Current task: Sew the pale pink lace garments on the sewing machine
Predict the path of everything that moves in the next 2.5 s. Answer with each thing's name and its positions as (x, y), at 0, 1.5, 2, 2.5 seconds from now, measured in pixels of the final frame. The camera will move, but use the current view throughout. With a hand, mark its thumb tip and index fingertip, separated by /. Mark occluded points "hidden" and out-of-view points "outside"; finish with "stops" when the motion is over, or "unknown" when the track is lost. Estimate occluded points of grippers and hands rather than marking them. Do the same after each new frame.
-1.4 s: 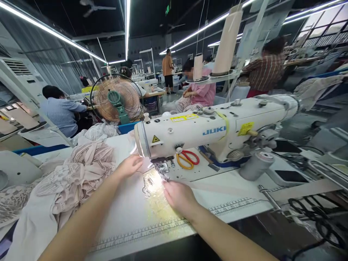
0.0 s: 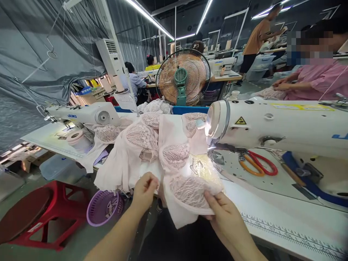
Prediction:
pale pink lace bra: (182, 178) hidden (204, 224) (199, 220)

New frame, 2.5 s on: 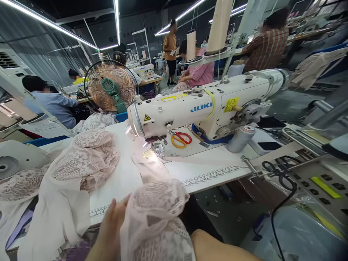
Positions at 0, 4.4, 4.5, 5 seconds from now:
pale pink lace bra: (155, 217) (160, 197) (158, 195) (146, 187)
left hand: (127, 195)/(138, 191) (158, 176)/(156, 170) (158, 175)/(155, 174) (157, 167)/(152, 172)

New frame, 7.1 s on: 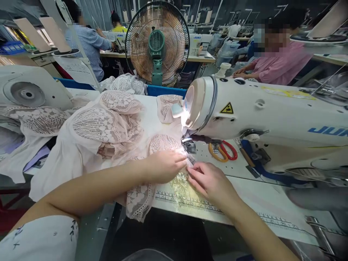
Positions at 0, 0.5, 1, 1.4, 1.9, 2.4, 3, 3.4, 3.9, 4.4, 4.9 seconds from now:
pale pink lace bra: (151, 167) (152, 163) (154, 153) (156, 149) (157, 146) (158, 157) (162, 156) (164, 159) (166, 155) stops
left hand: (175, 170)/(183, 165) (178, 179)/(184, 169) (176, 160)/(181, 157) (176, 150)/(181, 149) (173, 145)/(174, 145) (167, 155)/(165, 156) (165, 156)/(168, 151) (181, 165)/(176, 169) (172, 123)/(177, 122) (164, 126)/(168, 125) (163, 128)/(164, 128)
right hand: (192, 178)/(188, 171) (192, 176)/(188, 173) (190, 168)/(186, 161) (190, 167)/(186, 154) (189, 169)/(186, 160) (180, 184)/(186, 163) (179, 179)/(176, 171) (180, 176)/(180, 181) (181, 179)/(182, 182) (180, 178)/(177, 176) (181, 177)/(176, 174)

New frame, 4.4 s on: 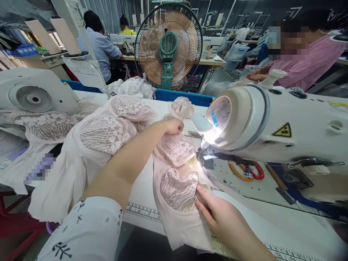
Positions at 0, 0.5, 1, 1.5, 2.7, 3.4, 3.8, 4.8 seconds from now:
pale pink lace bra: (177, 170) (177, 170) (179, 173) (181, 172) (183, 170) (183, 163) (184, 158) (184, 145)
left hand: (176, 134)/(180, 134) (178, 139)/(177, 138) (192, 184)/(197, 175) (200, 184)/(189, 172) (199, 195)/(196, 173) (191, 179)/(192, 154) (188, 168)/(192, 147) (197, 173)/(190, 173)
right hand: (199, 201)/(194, 196) (201, 200)/(193, 193) (202, 200)/(195, 186) (204, 190)/(197, 182) (205, 180)/(204, 179) (208, 186)/(201, 172) (209, 188)/(202, 167) (213, 203)/(205, 191)

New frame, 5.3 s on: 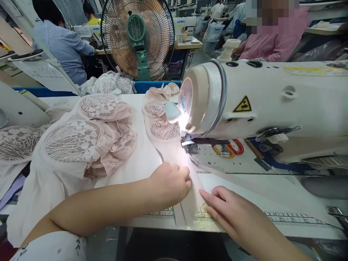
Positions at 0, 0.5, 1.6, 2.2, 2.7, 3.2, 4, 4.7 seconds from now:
pale pink lace bra: (166, 134) (163, 128) (159, 120) (156, 112) (153, 105) stops
pale pink lace bra: (71, 141) (71, 141) (71, 141) (71, 141) (71, 141) (33, 164) (180, 227) (183, 232)
left hand: (180, 191)/(179, 185) (189, 200)/(184, 189) (180, 173)/(178, 160) (176, 156)/(169, 141) (162, 137)/(156, 137) (27, 128)/(27, 133) outside unknown
right hand: (209, 206)/(204, 204) (200, 192)/(194, 185) (192, 172)/(186, 154) (188, 173)/(185, 161) (188, 175)/(185, 165) (190, 177)/(184, 166) unknown

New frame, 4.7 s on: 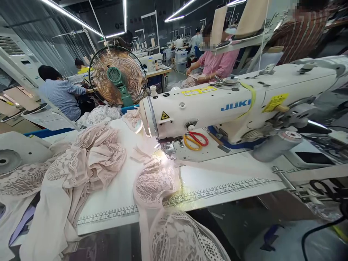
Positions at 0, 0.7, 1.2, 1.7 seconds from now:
pale pink lace bra: (167, 214) (169, 216) (161, 210) (176, 209)

